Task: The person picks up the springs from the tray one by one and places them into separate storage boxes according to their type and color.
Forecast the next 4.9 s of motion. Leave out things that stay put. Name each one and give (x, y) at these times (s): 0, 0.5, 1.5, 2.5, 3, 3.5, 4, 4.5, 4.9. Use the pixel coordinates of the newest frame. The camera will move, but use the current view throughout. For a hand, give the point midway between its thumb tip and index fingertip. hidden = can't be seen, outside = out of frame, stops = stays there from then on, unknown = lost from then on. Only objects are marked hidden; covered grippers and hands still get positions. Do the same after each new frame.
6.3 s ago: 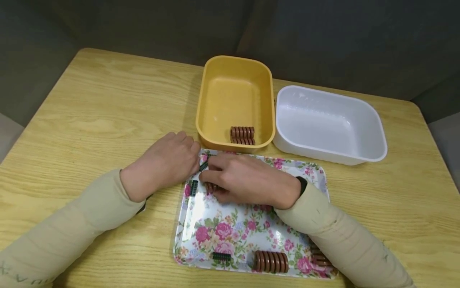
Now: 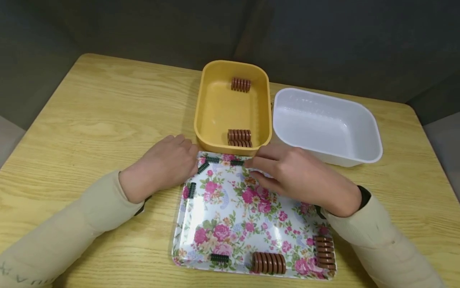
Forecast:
brown coil spring: (269, 263) (269, 263) (269, 263) (269, 263) (269, 263) (261, 264) (259, 264) (256, 252) (254, 242)
right hand: (256, 174) (249, 195) (252, 230) (254, 238) (253, 243) (259, 262) (257, 258) (254, 250) (252, 241)

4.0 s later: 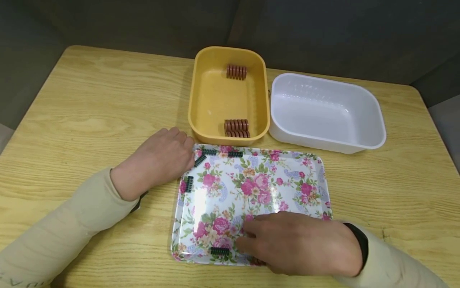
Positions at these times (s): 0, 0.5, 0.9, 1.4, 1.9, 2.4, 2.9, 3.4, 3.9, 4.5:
brown coil spring: (260, 258) (257, 246) (255, 236) (252, 228) (252, 223) (251, 224) (251, 223) (252, 216) (252, 203) (253, 179)
right hand: (258, 252) (255, 245) (253, 235) (254, 227) (253, 225) (252, 223) (254, 222) (252, 214) (253, 203) (253, 182)

